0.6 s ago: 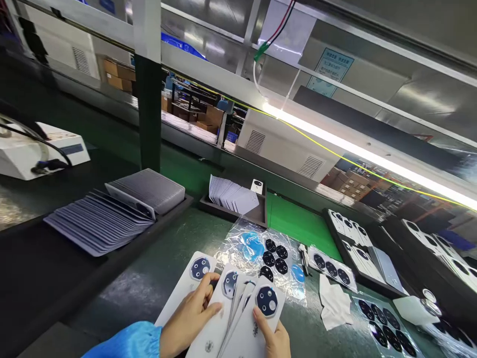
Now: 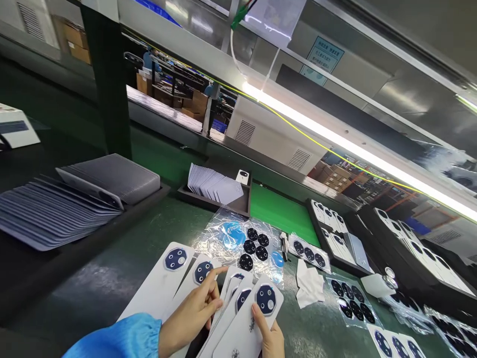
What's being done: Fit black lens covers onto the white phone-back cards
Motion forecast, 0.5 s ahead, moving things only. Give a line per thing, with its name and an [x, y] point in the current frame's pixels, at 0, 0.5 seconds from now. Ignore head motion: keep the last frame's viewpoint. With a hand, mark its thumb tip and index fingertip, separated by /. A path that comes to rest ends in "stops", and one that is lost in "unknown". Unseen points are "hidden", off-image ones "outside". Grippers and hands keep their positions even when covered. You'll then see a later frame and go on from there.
white phone-back card: [224, 303] [220, 320]
left hand: [224, 297]/[229, 266] [220, 313]/[236, 303]

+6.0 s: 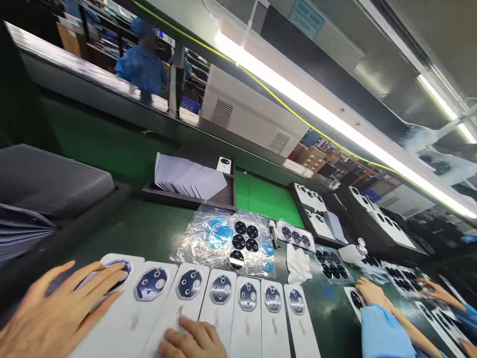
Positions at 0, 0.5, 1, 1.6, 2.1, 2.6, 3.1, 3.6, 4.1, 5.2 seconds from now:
black tweezers: [274, 237] [274, 237] [278, 237] [278, 266] [279, 309] [276, 302] hidden hidden hidden [313, 340]
small white wipe: [271, 227] [271, 227] [274, 218] [249, 312] [253, 308] [259, 308] [279, 233] [275, 234] stops
white cleaning cloth: [298, 264] [298, 264] [298, 264] [298, 264] [298, 264] [298, 264] [298, 264] [298, 264] hidden [265, 328]

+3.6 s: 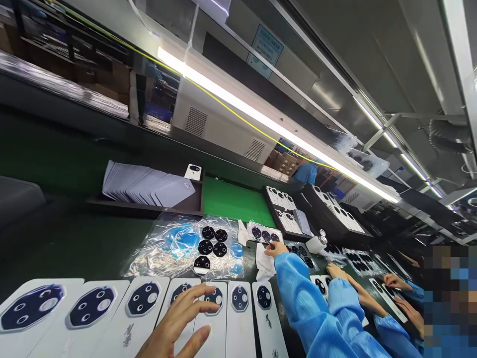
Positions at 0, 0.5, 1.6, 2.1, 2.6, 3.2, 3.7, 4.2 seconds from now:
black tweezers: hidden hidden [265, 320] [278, 334] [271, 320] [261, 299] [250, 333] outside
white cleaning cloth: [265, 259] hidden [218, 320] [247, 324] [281, 297] [267, 286] [231, 314] outside

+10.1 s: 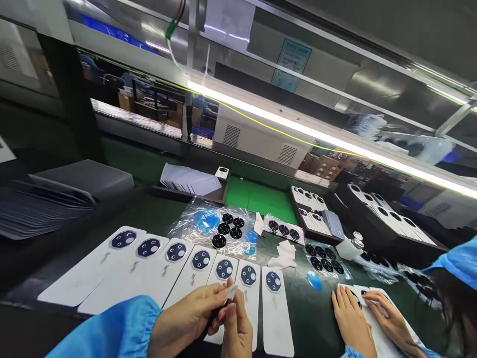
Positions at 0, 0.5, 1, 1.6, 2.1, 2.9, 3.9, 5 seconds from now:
white cleaning cloth: [232, 292] [224, 282] [287, 299] [275, 282] [273, 282] [275, 289] [274, 288] [271, 278]
left hand: [238, 289]/[229, 302] [225, 278]/[228, 289] [262, 357]/[266, 336] outside/[267, 313] outside/[269, 314] outside/[268, 317] outside/[269, 321] outside/[267, 317]
right hand: [359, 298]/[338, 283] [225, 283]/[217, 281] [285, 300]/[280, 300] [279, 282]/[277, 288] [278, 280]/[274, 289] [280, 290]/[271, 291] [281, 288]/[273, 294] [275, 279]/[272, 290]

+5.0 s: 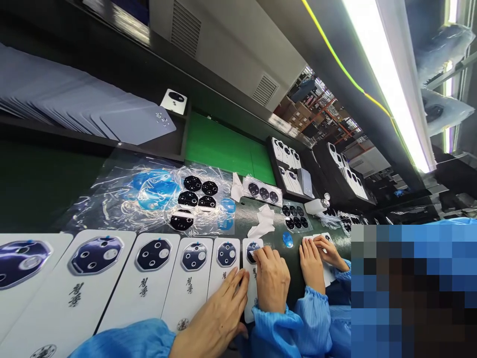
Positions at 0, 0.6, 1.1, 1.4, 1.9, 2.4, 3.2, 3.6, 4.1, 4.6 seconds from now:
white cleaning cloth: [253, 251] [241, 258] [230, 262] [230, 259] [230, 261] [232, 261] [225, 252] [226, 253] [217, 258] [195, 263]
left hand: [252, 325]/[248, 285] [246, 328]/[248, 283] [216, 306]/[226, 282] [219, 310]/[226, 283] [219, 309]/[227, 281] [215, 307]/[226, 281] [216, 305]/[226, 282] [214, 304]/[228, 281] [208, 308]/[220, 287] [159, 310]/[193, 288]
right hand: [259, 253]/[253, 261] [251, 255]/[243, 263] [241, 260]/[230, 269] [241, 259]/[230, 269] [241, 260]/[230, 269] [240, 257]/[231, 267] [236, 252]/[224, 261] [235, 253]/[224, 262] [227, 253]/[218, 264] [208, 260]/[196, 271]

